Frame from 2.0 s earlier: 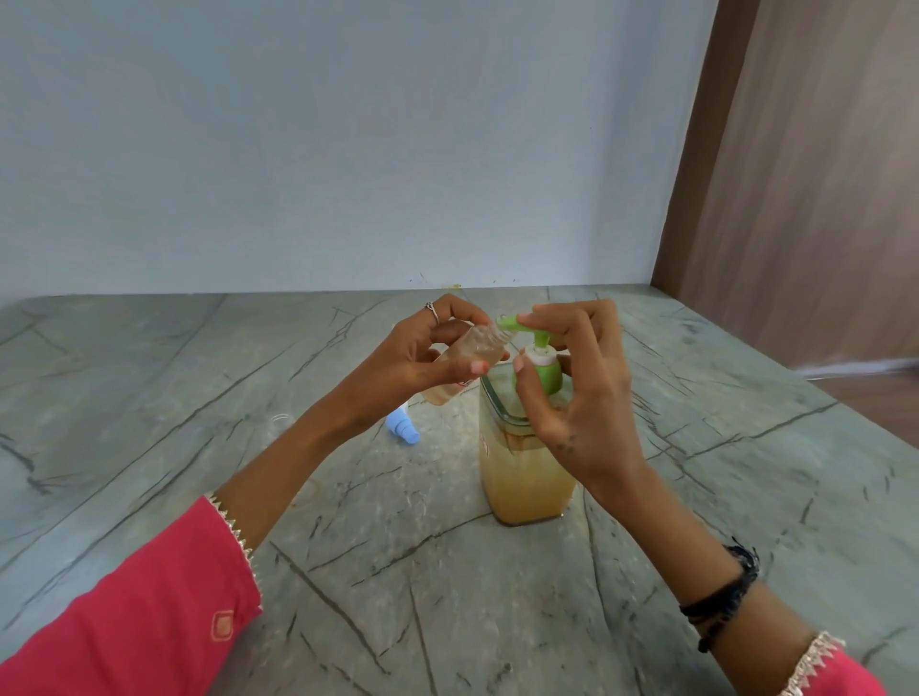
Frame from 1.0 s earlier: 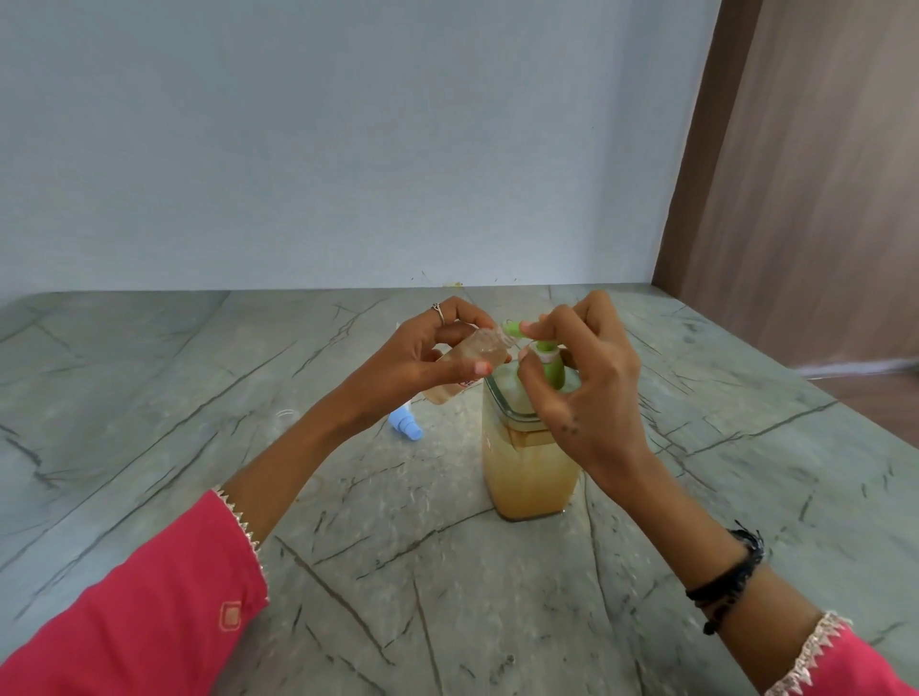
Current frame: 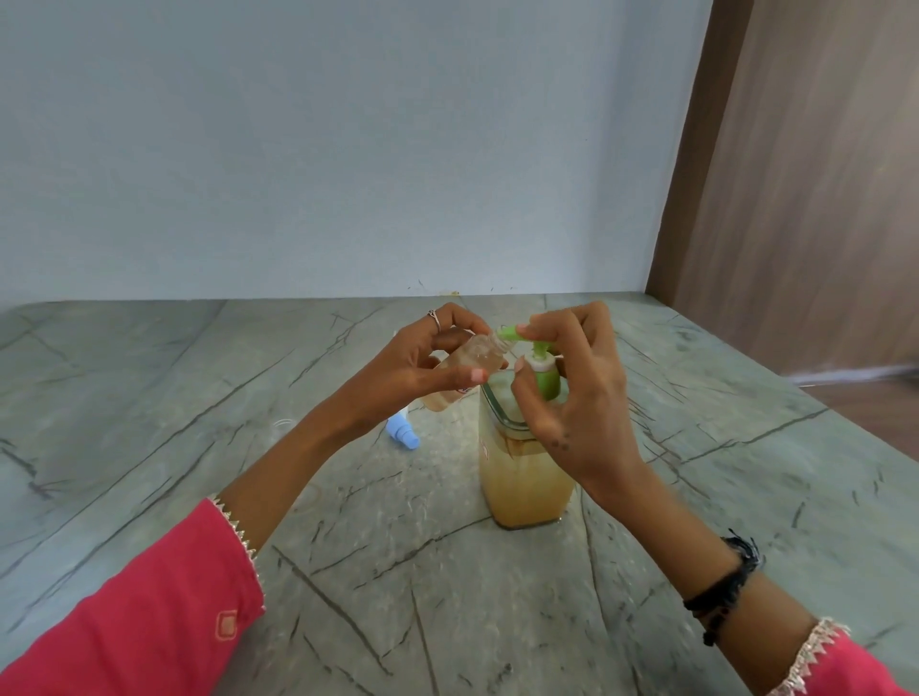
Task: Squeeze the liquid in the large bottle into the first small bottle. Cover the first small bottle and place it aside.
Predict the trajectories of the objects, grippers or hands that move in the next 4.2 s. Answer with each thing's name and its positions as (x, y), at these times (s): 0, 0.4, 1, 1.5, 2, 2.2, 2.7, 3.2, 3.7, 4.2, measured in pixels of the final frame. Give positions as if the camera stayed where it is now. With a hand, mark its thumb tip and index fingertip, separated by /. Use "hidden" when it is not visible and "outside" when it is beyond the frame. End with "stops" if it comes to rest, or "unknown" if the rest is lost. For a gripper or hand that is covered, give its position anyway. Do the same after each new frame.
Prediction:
small clear bottle with yellowish liquid: (462, 372) (462, 372) (464, 370) (466, 370) (466, 376) (464, 376) (464, 380) (379, 437) (354, 491) (353, 488)
left hand: (495, 373)/(490, 336) (492, 368)/(490, 335) (492, 368)/(489, 333) (493, 369)/(488, 333) (494, 377)/(486, 336) (496, 382)/(486, 338) (488, 384)/(470, 345) (410, 432)/(375, 394) (383, 465)/(352, 464) (387, 479)/(343, 445)
right hand: (519, 357)/(522, 333) (522, 352)/(519, 342) (516, 355)/(536, 312) (508, 370)/(527, 316) (508, 361)/(528, 339) (509, 360)/(530, 339) (509, 368)/(540, 295) (416, 403)/(407, 397) (415, 450)/(411, 411) (409, 432)/(404, 430)

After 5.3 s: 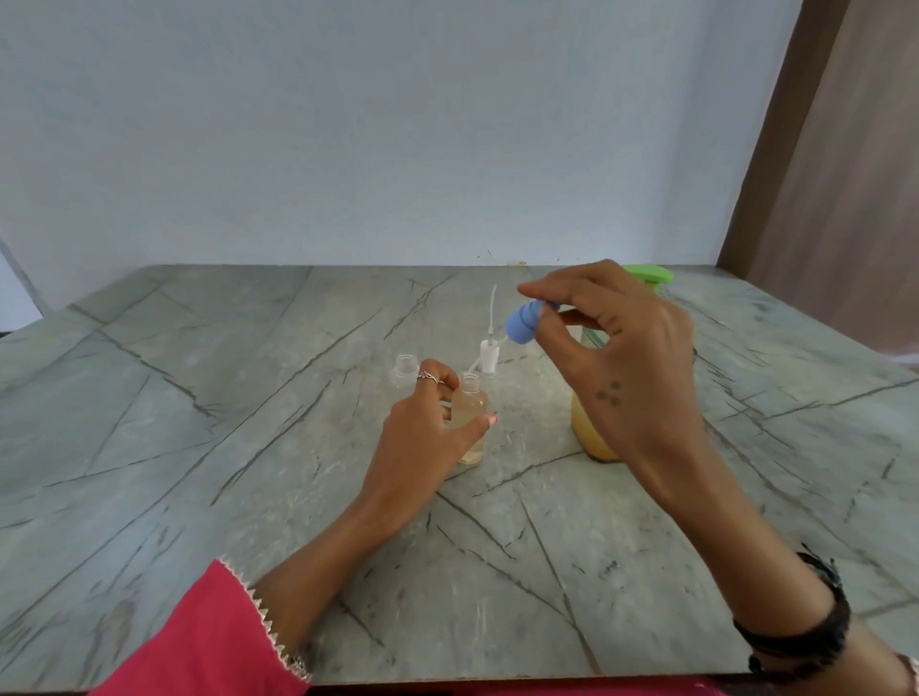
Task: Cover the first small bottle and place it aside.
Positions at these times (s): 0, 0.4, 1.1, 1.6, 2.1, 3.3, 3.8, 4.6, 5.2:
small clear bottle with yellowish liquid: (468, 419) (469, 417) (469, 419) (476, 423) (476, 423) (480, 423) (480, 422) (481, 407) (465, 379)
blue spray cap with tube: (526, 321) (485, 346) (471, 367) (481, 370) (478, 372) (482, 377) (483, 373) (485, 355) (466, 335)
left hand: (498, 411)/(460, 383) (499, 410)/(462, 385) (500, 410)/(466, 379) (502, 413)/(473, 384) (504, 415)/(474, 384) (512, 434)/(506, 400) (518, 430)/(502, 392) (496, 425)/(479, 367) (483, 432)/(462, 363)
right hand: (539, 301)/(525, 281) (493, 328)/(474, 310) (475, 372)/(464, 324) (446, 387)/(493, 316) (478, 383)/(496, 327) (470, 392)/(499, 349) (466, 384)/(508, 356) (480, 396)/(487, 371) (465, 396)/(481, 390)

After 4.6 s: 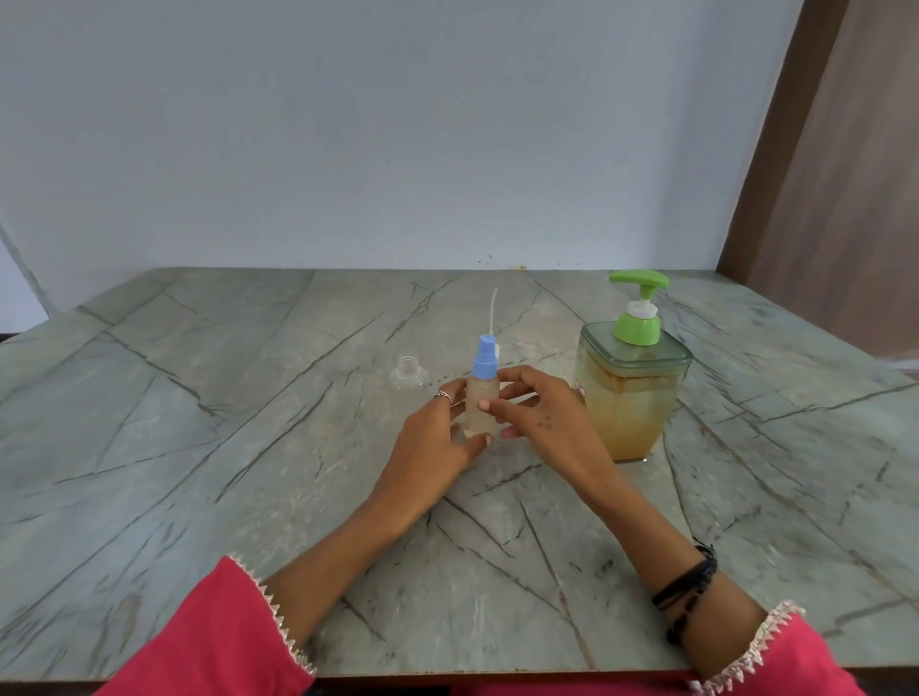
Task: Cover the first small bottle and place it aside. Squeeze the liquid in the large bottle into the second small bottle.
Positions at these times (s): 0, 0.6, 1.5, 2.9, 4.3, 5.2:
small clear bottle with yellowish liquid: (481, 408) (466, 381) (437, 361) stops
blue spray cap with tube: (485, 357) (467, 337) (435, 317) stops
small clear plastic bottle: (409, 380) (409, 380) (409, 380) (478, 389) (575, 343) (582, 305)
left hand: (495, 426)/(479, 369) (482, 433)/(463, 365) (472, 435)/(452, 363) (475, 388)/(458, 350) (592, 327)/(574, 301) (603, 310)/(582, 274)
right hand: (480, 398)/(487, 373) (466, 397)/(481, 392) (467, 410)/(438, 381) (459, 412)/(474, 377) (604, 311)/(630, 268) (610, 310)/(627, 273)

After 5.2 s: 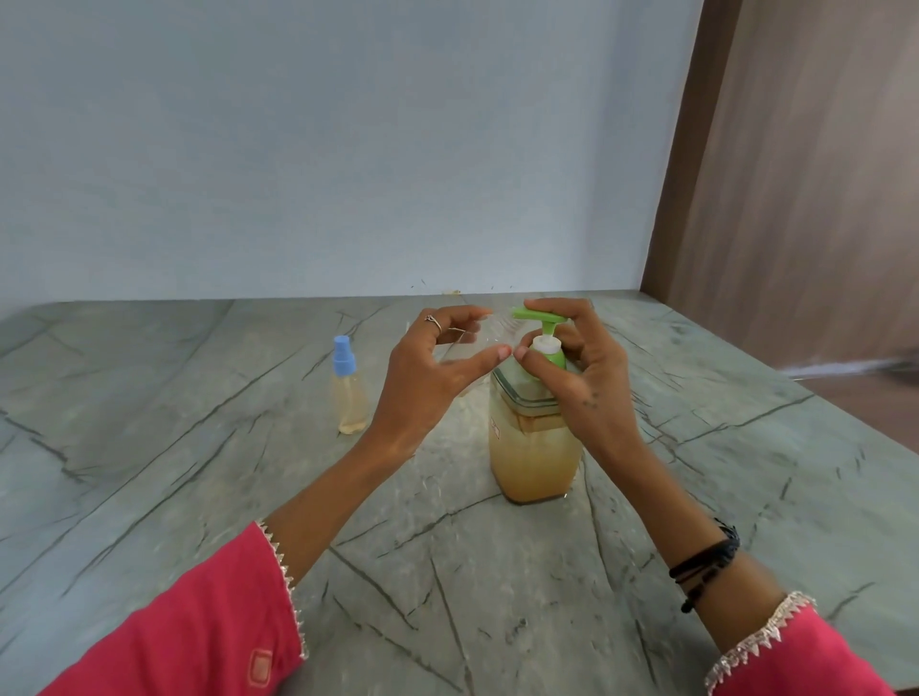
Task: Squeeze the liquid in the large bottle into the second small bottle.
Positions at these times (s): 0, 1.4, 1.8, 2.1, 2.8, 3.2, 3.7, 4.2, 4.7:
right hand: (516, 346)/(527, 308) (510, 356)/(539, 316) (512, 355)/(539, 321) (513, 354)/(529, 307) (512, 348)/(533, 316) (513, 350)/(534, 312) (513, 350)/(536, 325) (514, 349)/(533, 309) (516, 343)/(539, 334)

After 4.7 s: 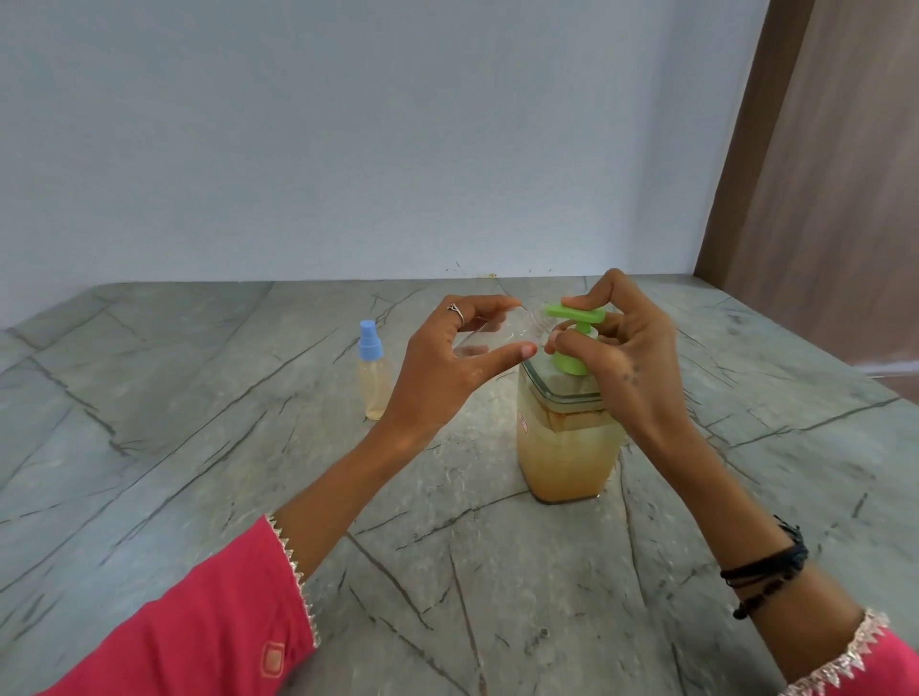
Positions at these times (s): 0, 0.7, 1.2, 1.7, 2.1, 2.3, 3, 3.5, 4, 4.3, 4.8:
right hand: (548, 332)/(574, 323) (545, 329)/(567, 290) (550, 325)/(571, 314) (539, 342)/(569, 292) (548, 329)/(570, 318) (549, 330)/(567, 304) (553, 321)/(577, 311) (548, 327)/(572, 294) (547, 335)/(578, 302) (549, 337)/(577, 309) (553, 336)/(570, 288)

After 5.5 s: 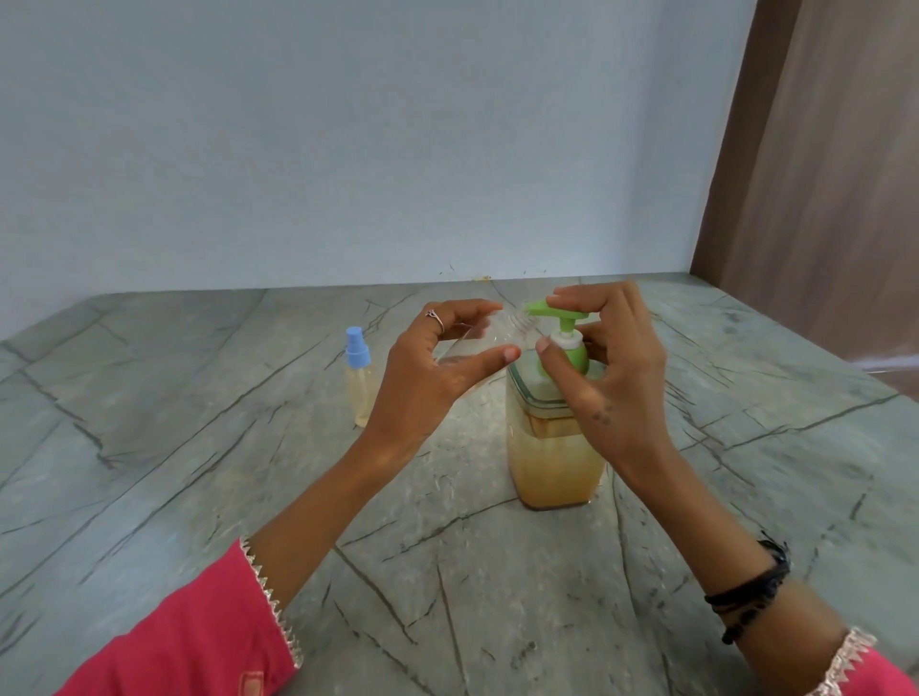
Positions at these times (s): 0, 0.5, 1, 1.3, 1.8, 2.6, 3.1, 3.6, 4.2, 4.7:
right hand: (539, 335)/(552, 304) (540, 336)/(550, 320) (538, 337)/(554, 304) (542, 334)/(557, 325) (539, 331)/(572, 299) (562, 330)/(558, 297) (549, 291)/(532, 330) (553, 299)/(525, 324) (540, 298)/(523, 321) (547, 292)/(527, 330)

